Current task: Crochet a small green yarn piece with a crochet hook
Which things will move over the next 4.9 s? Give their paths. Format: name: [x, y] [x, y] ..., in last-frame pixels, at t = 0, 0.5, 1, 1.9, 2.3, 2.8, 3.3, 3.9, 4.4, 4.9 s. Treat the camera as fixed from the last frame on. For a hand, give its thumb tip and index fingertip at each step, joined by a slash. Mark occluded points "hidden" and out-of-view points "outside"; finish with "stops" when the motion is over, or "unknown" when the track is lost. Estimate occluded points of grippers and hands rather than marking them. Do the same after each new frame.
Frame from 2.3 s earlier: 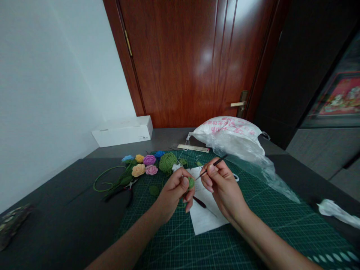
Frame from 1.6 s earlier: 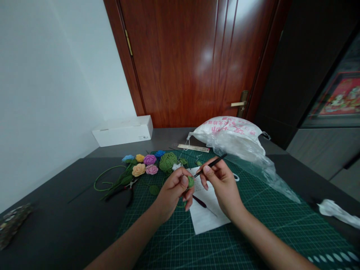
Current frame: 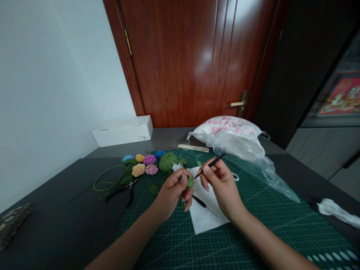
small green crochet piece: [190, 181] [191, 187] [191, 179] [190, 181] [190, 185] [186, 178] [187, 179] [188, 182] [187, 176] [186, 174]
black tweezers: [210, 166] [204, 169] [206, 167] [210, 167] [206, 177] [217, 181] [216, 193] [209, 197] [208, 167] [201, 173]
left hand: [188, 174]/[192, 183] [192, 178]/[194, 189] [190, 176]/[194, 179] [190, 176]/[193, 181] [192, 179]/[193, 188] [185, 172]/[190, 178] [185, 174]/[190, 179] [189, 181]/[188, 188] [192, 180]/[188, 176] [187, 178]/[189, 173]
right hand: [203, 165]/[206, 171] [197, 170]/[200, 176] [200, 166]/[202, 172] [201, 167]/[203, 172] [195, 179]/[194, 187] [202, 180]/[204, 183] [198, 188]/[198, 193] [196, 189]/[191, 199] [201, 164]/[197, 172] [189, 174]/[195, 182]

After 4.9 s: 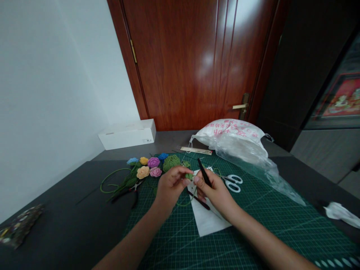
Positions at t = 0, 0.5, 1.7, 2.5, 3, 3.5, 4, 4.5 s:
black tweezers: [205, 175] [208, 173] [209, 170] [211, 164] [197, 174] [195, 178] [195, 178] [195, 182]
right hand: [193, 175]/[198, 183] [198, 171]/[202, 178] [200, 169]/[203, 179] [207, 166]/[202, 172] [201, 177]/[201, 184] [205, 182]/[200, 186] [204, 180]/[199, 184] [203, 182]/[198, 187]

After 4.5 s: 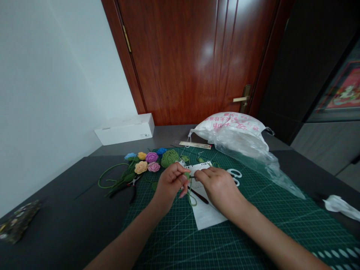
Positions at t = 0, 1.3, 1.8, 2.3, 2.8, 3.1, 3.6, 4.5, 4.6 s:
small green crochet piece: [187, 175] [185, 172] [187, 175] [188, 176] [188, 175] [188, 175] [188, 177] [183, 168] [183, 166]
black tweezers: [192, 177] [205, 163] [204, 165] [207, 164] [208, 164] [208, 163] [207, 163] [220, 157] [218, 176]
left hand: [191, 175]/[188, 174] [185, 173]/[187, 171] [187, 174]/[189, 173] [189, 175]/[189, 174] [189, 176]/[189, 174] [190, 176]/[188, 175] [190, 179]/[190, 175] [186, 169]/[185, 166] [183, 166]/[184, 164]
right hand: [201, 177]/[196, 182] [201, 169]/[205, 166] [200, 171]/[205, 169] [204, 165]/[208, 167] [202, 168]/[206, 169] [203, 167]/[207, 167] [203, 165]/[207, 168] [216, 159]/[215, 165] [216, 177]/[217, 179]

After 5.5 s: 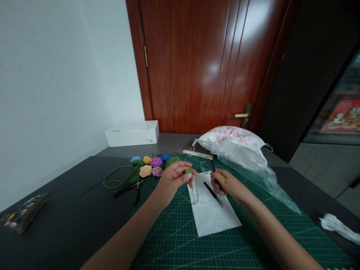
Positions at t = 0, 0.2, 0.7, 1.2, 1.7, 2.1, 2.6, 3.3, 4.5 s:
small green crochet piece: [189, 173] [191, 175] [191, 174] [192, 174] [193, 175] [194, 175] [194, 176] [195, 177] [198, 180]
crochet hook with dark red handle: [215, 173] [207, 169] [211, 166] [216, 166] [223, 173] [223, 176] [223, 182] [226, 183] [228, 170]
left hand: [193, 175]/[191, 167] [197, 181]/[193, 171] [192, 173]/[190, 173] [196, 178]/[193, 170] [196, 177]/[196, 170] [197, 177]/[197, 172] [197, 178]/[196, 171] [198, 178]/[200, 174] [200, 181]/[202, 177]
right hand: [206, 174]/[211, 183] [202, 169]/[199, 175] [204, 169]/[202, 179] [211, 164]/[205, 174] [209, 170]/[210, 177] [208, 173]/[209, 178] [205, 178]/[205, 180] [209, 177]/[208, 179] [215, 166]/[218, 176]

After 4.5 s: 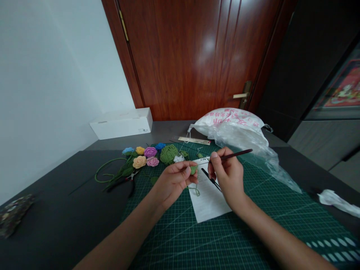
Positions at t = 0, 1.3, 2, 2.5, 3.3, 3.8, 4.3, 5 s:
small green crochet piece: [193, 170] [192, 168] [192, 168] [193, 168] [194, 170] [194, 170] [197, 171] [203, 162]
crochet hook with dark red handle: [228, 157] [235, 168] [236, 169] [236, 174] [233, 179] [218, 163] [207, 161] [215, 154]
left hand: [195, 170]/[198, 166] [198, 172]/[196, 163] [198, 173]/[197, 164] [198, 173]/[198, 164] [198, 173]/[199, 165] [199, 175]/[193, 164] [203, 184]/[194, 159] [181, 155]/[185, 151]
right hand: [212, 152]/[215, 163] [216, 163]/[216, 168] [215, 163]/[216, 169] [212, 167]/[214, 172] [209, 168]/[209, 171] [198, 163]/[201, 164] [200, 161]/[200, 164] [212, 153]/[210, 154]

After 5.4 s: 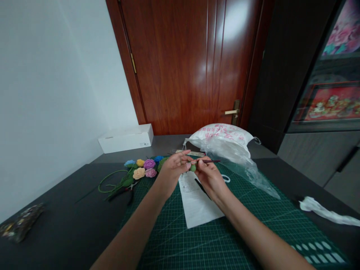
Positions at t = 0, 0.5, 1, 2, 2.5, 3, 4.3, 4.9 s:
left hand: [192, 165]/[192, 153] [193, 174]/[185, 154] [193, 178]/[177, 147] [175, 157]/[173, 176] [192, 172]/[185, 152] stops
right hand: [198, 161]/[199, 163] [194, 164]/[197, 166] [194, 164]/[195, 167] [196, 163]/[196, 166] [194, 164]/[196, 166] [196, 166]/[198, 166] [189, 168]/[192, 168] [192, 167]/[195, 167]

